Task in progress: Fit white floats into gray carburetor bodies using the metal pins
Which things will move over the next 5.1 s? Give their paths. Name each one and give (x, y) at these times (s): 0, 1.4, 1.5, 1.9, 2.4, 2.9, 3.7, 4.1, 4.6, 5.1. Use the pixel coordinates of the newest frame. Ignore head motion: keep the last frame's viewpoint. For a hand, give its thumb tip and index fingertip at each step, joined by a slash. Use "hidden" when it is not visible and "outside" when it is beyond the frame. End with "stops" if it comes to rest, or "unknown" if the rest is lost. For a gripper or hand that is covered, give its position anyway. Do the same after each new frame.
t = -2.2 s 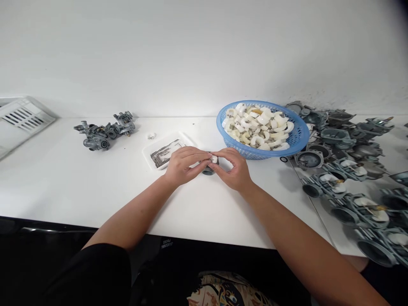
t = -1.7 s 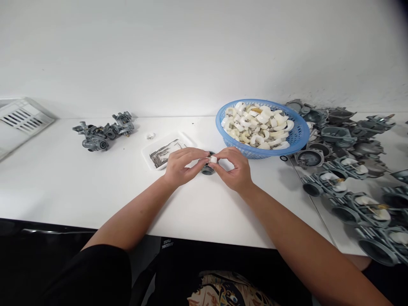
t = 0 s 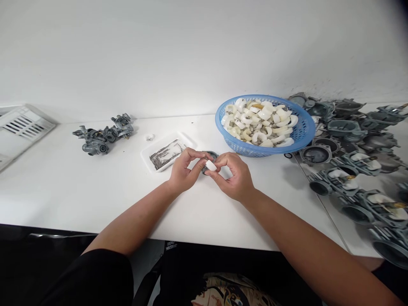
white plastic float: (210, 165) (139, 145) (134, 144) stops
gray carburetor body: (96, 146) (96, 146) (96, 146) (97, 142) (91, 142) (91, 141) (198, 175) (202, 178) (206, 190) (197, 194)
left hand: (205, 162)/(202, 159) (129, 143)/(119, 133) (117, 142)/(97, 135) (109, 143)/(92, 143) (108, 142)/(79, 143) (113, 139)/(79, 148) (202, 192)/(188, 175) (202, 197)/(193, 186) (205, 208)/(203, 173) (201, 202)/(201, 183)
right hand: (208, 170)/(218, 172) (212, 163)/(212, 161) (214, 162)/(213, 160) (216, 162)/(215, 162) (219, 160)/(218, 161) (213, 164)/(216, 154) (202, 201)/(202, 160) (204, 201)/(203, 163) (209, 208)/(199, 167) (206, 211)/(198, 178)

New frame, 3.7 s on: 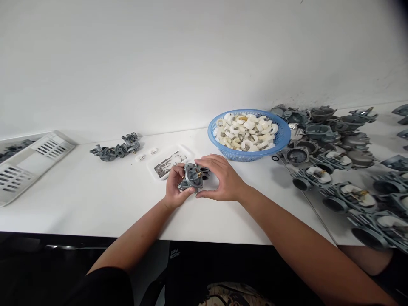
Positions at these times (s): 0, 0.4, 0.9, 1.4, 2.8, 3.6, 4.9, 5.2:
gray carburetor body: (192, 177) (196, 180) (200, 190) (194, 195) (196, 200) (196, 197) (190, 191) (190, 191)
left hand: (196, 190)/(184, 178) (196, 194)/(189, 187) (201, 206)/(197, 176) (198, 202)/(197, 186) (201, 201)/(193, 198) (200, 196)/(196, 196) (194, 189)/(179, 157) (189, 180)/(183, 161)
right hand: (196, 199)/(194, 164) (198, 198)/(196, 167) (202, 205)/(193, 170) (200, 208)/(193, 180) (232, 146)/(247, 164) (231, 154)/(240, 142) (232, 172)/(191, 167) (228, 171)/(191, 171)

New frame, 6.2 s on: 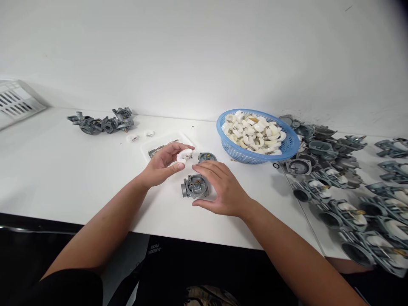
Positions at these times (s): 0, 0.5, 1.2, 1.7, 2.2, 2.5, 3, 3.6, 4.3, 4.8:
white plastic float: (186, 156) (188, 162) (194, 173) (200, 182) (198, 181) stops
left hand: (185, 166)/(190, 152) (187, 172)/(190, 155) (190, 184)/(201, 166) (191, 188)/(203, 174) (188, 198)/(202, 171) (189, 203)/(201, 177) (195, 205)/(201, 177) (200, 204)/(205, 175) (199, 203)/(205, 174) (197, 194)/(203, 173)
right hand: (193, 204)/(192, 169) (207, 187)/(206, 188) (206, 195)/(202, 175) (195, 203)/(195, 172) (201, 188)/(196, 177) (198, 190)/(196, 179) (198, 186)/(202, 183) (193, 189)/(198, 185) (198, 190)/(196, 187) (199, 190)/(202, 190)

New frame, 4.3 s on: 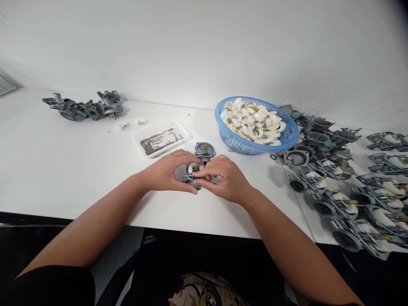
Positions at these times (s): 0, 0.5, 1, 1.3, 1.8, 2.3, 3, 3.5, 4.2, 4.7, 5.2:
white tray of metal pins: (161, 139) (161, 139) (161, 139) (161, 139) (161, 139) (161, 139) (161, 139) (161, 139) (170, 141) (170, 145) (169, 146)
left hand: (195, 194)/(202, 165) (194, 186)/(201, 164) (193, 179)/(201, 161) (195, 178)/(202, 162) (193, 183)/(200, 165) (194, 183)/(201, 162) (171, 141)/(167, 139) (170, 149)/(168, 152) (178, 156)/(171, 152) (174, 159)/(171, 154) (170, 158)/(175, 145)
right hand: (195, 182)/(193, 178) (196, 182)/(199, 181) (196, 181)/(197, 179) (195, 182)/(199, 168) (256, 138)/(247, 141) (218, 156)/(217, 153) (221, 151)/(220, 156) (213, 155)/(214, 159) (210, 156)/(211, 159) stops

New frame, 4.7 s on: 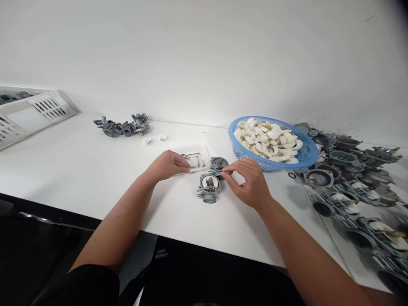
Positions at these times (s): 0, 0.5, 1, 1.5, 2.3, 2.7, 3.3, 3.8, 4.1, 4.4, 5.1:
left hand: (191, 172)/(188, 168) (187, 171)/(192, 160) (189, 170)/(194, 152) (194, 177)/(191, 163) (191, 173)/(190, 176) (191, 173)/(192, 173) (191, 174)/(192, 173) (190, 174)/(189, 176) (191, 173)/(195, 169) (193, 173)/(195, 174) (189, 175)/(192, 177)
right hand: (224, 172)/(224, 176) (222, 173)/(223, 175) (222, 174)/(224, 175) (224, 173)/(227, 177) (220, 177)/(222, 180) (219, 178)/(221, 181) (218, 180)/(220, 182) (222, 177)/(222, 182) (221, 178)/(221, 182) (221, 178)/(221, 182) (219, 181)/(218, 183)

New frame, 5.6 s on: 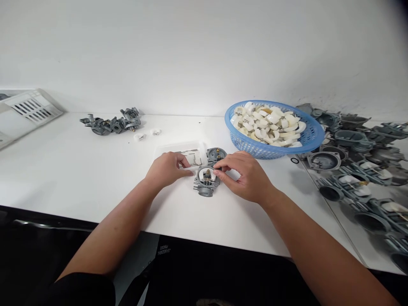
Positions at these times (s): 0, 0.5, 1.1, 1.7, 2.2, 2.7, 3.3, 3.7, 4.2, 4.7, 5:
white tray of metal pins: (181, 157) (182, 158) (179, 162) (176, 164) stops
thin metal pin: hidden hidden (192, 166) (203, 166) (216, 166) (214, 172) (213, 184) stops
left hand: (193, 172)/(186, 170) (195, 176)/(186, 167) (188, 168)/(188, 157) (212, 183)/(221, 174) (208, 191)/(214, 168) (210, 190)/(213, 172) (209, 187)/(211, 169) stops
right hand: (216, 171)/(216, 172) (216, 172)/(215, 173) (215, 173)/(214, 172) (213, 177)/(211, 182) (219, 167)/(221, 170) (217, 173)/(219, 175) (220, 186)/(221, 189) (220, 185)/(221, 188) (219, 184)/(220, 187) stops

